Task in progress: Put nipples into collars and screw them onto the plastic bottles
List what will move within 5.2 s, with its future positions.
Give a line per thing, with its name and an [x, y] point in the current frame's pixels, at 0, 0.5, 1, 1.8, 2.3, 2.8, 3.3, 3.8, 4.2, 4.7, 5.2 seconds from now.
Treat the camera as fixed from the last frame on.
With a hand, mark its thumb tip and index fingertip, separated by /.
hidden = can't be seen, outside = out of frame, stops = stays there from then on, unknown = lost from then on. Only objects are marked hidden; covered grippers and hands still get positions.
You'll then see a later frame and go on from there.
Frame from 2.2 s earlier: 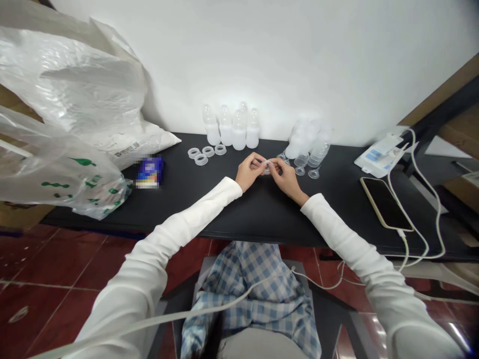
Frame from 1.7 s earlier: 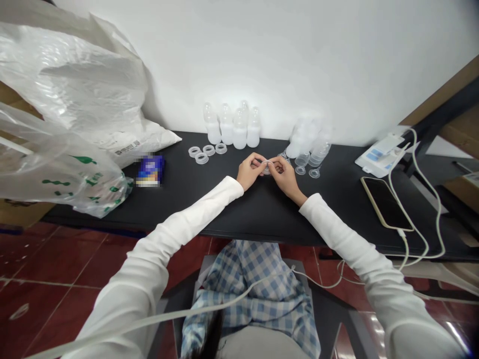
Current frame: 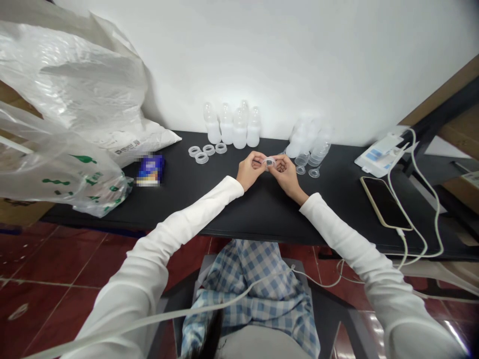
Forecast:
translucent screw collar: [269, 162] [270, 160] [267, 161] [264, 163] [273, 155] [316, 148] [312, 147] [274, 159] [270, 166] [275, 170] [276, 166]
clear silicone nipple: [269, 164] [270, 163] [267, 165] [264, 167] [281, 157] [324, 153] [320, 151] [282, 160] [278, 166] [281, 171] [284, 167]
frosted plastic bottle: [293, 147] [293, 147] [293, 147] [293, 147] [293, 147] [296, 143] [279, 138] [257, 159] [252, 166] [257, 168] [259, 166]
left hand: [267, 164]/[264, 159] [266, 163]/[264, 159] [266, 164]/[263, 159] [267, 163]/[262, 158] [254, 166]/[261, 160] [297, 149]/[291, 137] [284, 150]/[278, 132] [261, 170]/[261, 153] [251, 150]/[254, 159] [261, 178]/[264, 158] [262, 175]/[266, 157]
right hand: [266, 164]/[271, 160] [265, 164]/[272, 160] [269, 161]/[270, 159] [267, 164]/[267, 160] [276, 158]/[279, 153] [319, 148]/[321, 143] [312, 147]/[314, 142] [278, 161]/[280, 156] [273, 168]/[276, 167] [279, 159]/[279, 156] [273, 167]/[277, 169]

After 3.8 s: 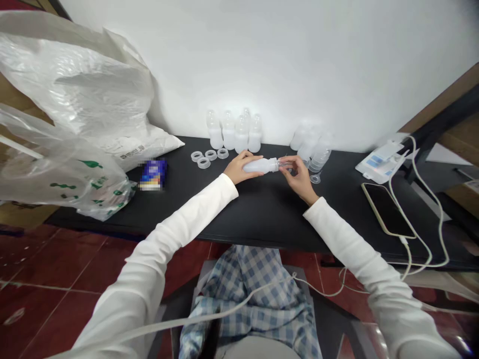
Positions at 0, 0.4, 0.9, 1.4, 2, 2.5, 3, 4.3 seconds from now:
translucent screw collar: [275, 165] [271, 171] [276, 176] [276, 172] [277, 164] [269, 157] [270, 161] [281, 172]
clear silicone nipple: [283, 166] [279, 172] [282, 177] [284, 173] [285, 165] [278, 156] [279, 161] [286, 172]
frosted plastic bottle: [257, 166] [253, 172] [258, 174] [260, 172] [261, 165] [254, 161] [254, 163] [266, 173]
clear bottle cap: [302, 165] [302, 165] [302, 165] [302, 165] [302, 162] [302, 161] [284, 160] [287, 171]
left hand: [262, 175]/[262, 159] [252, 155]/[255, 165] [262, 184]/[265, 163] [263, 181]/[267, 162] [263, 173]/[264, 157] [260, 168]/[255, 152] [261, 171]/[257, 155] [271, 183]/[273, 169]
right hand: [279, 167]/[281, 162] [274, 174]/[277, 173] [280, 165]/[279, 162] [273, 173]/[278, 175] [295, 157]/[285, 167] [300, 160]/[300, 155] [289, 160]/[287, 152] [286, 158]/[293, 170]

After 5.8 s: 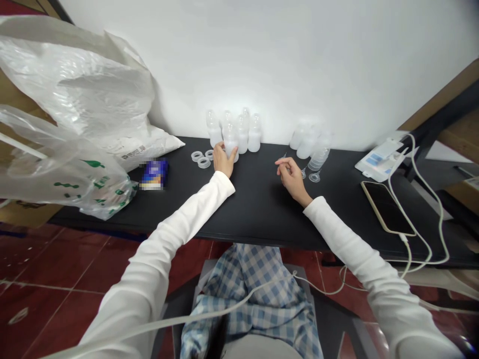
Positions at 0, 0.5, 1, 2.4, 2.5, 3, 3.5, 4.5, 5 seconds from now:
translucent screw collar: [204, 163] [202, 163] hidden [261, 168] [260, 167] [268, 170] [270, 171] [265, 172] [266, 169]
clear silicone nipple: hidden hidden [284, 168] [272, 174] [271, 174] [271, 171] [272, 173] [266, 177] [267, 172]
left hand: [236, 147]/[225, 142] [223, 159]/[216, 145] [238, 163]/[233, 155] [263, 163]/[264, 163] [262, 162]/[263, 163] [268, 166]/[270, 162] [272, 172]/[270, 165] [267, 172]/[265, 170] [267, 172]/[260, 165]
right hand: [279, 163]/[277, 164] [283, 166]/[280, 162] [284, 170]/[281, 162] [271, 169]/[269, 170] [272, 169]/[269, 168] [270, 167]/[270, 167] [272, 165]/[278, 165] [265, 170]/[268, 170] [267, 170]/[268, 165]

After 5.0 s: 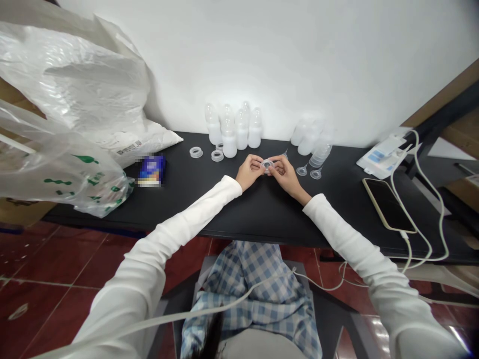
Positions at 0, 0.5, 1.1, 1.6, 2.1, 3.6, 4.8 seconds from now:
translucent screw collar: [267, 166] [268, 165] [266, 163] [267, 165] [268, 164] [313, 152] [280, 155]
clear silicone nipple: [267, 169] [268, 168] [267, 166] [267, 169] [269, 167] [320, 155] [288, 156]
frosted plastic bottle: [297, 136] [297, 136] [297, 136] [297, 136] [297, 136] [297, 136] [261, 159]
left hand: [268, 168]/[261, 162] [266, 169]/[262, 163] [265, 166]/[261, 161] [269, 163]/[263, 166] [270, 166]/[264, 162] [281, 146]/[282, 137] [266, 167]/[261, 148]
right hand: [268, 167]/[269, 162] [267, 167]/[269, 164] [267, 164]/[268, 161] [268, 163]/[267, 161] [268, 163]/[269, 161] [314, 147]/[314, 148] [286, 156]/[287, 151]

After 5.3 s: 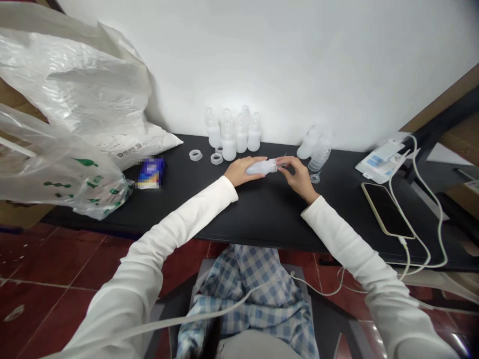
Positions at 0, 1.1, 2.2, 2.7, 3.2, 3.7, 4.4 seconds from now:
right hand: [278, 167]/[276, 165] [280, 168]/[271, 164] [279, 166]/[280, 181] [271, 176]/[269, 164] [278, 164]/[273, 173] [269, 177]/[272, 162] [293, 157]/[293, 144]

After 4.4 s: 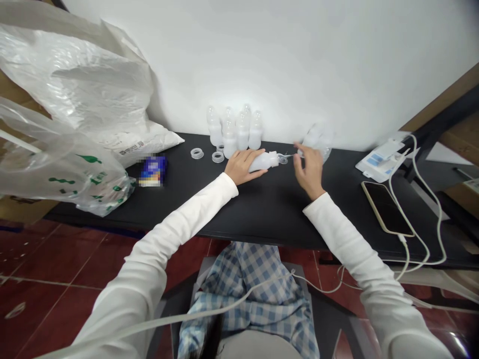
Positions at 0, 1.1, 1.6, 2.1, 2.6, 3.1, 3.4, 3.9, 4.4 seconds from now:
translucent screw collar: [274, 159] [272, 159] [273, 165] [274, 174] [276, 167] [275, 167] [274, 167] [277, 173] [277, 173]
clear silicone nipple: [284, 157] [281, 158] [282, 164] [282, 174] [283, 167] [283, 167] [282, 167] hidden hidden
frosted plastic bottle: [259, 163] [258, 163] [258, 167] [259, 174] [262, 168] [262, 168] [262, 168] [266, 172] [264, 173]
clear bottle cap: hidden [284, 158] [283, 164] [284, 174] [284, 167] [283, 167] [283, 167] [283, 174] [282, 173]
left hand: [265, 170]/[263, 151] [264, 170]/[262, 151] [263, 175]/[264, 157] [265, 182]/[265, 164] [265, 176]/[267, 157] [265, 175]/[267, 159] [264, 175]/[267, 160] [263, 174]/[272, 167] [267, 180]/[272, 162]
right hand: [294, 155]/[294, 143] [289, 160]/[287, 149] [281, 167]/[280, 158] [276, 173]/[279, 167] [277, 170]/[279, 162] [278, 171]/[278, 162] [278, 171]/[278, 163] [281, 162]/[283, 171] [280, 162]/[279, 165]

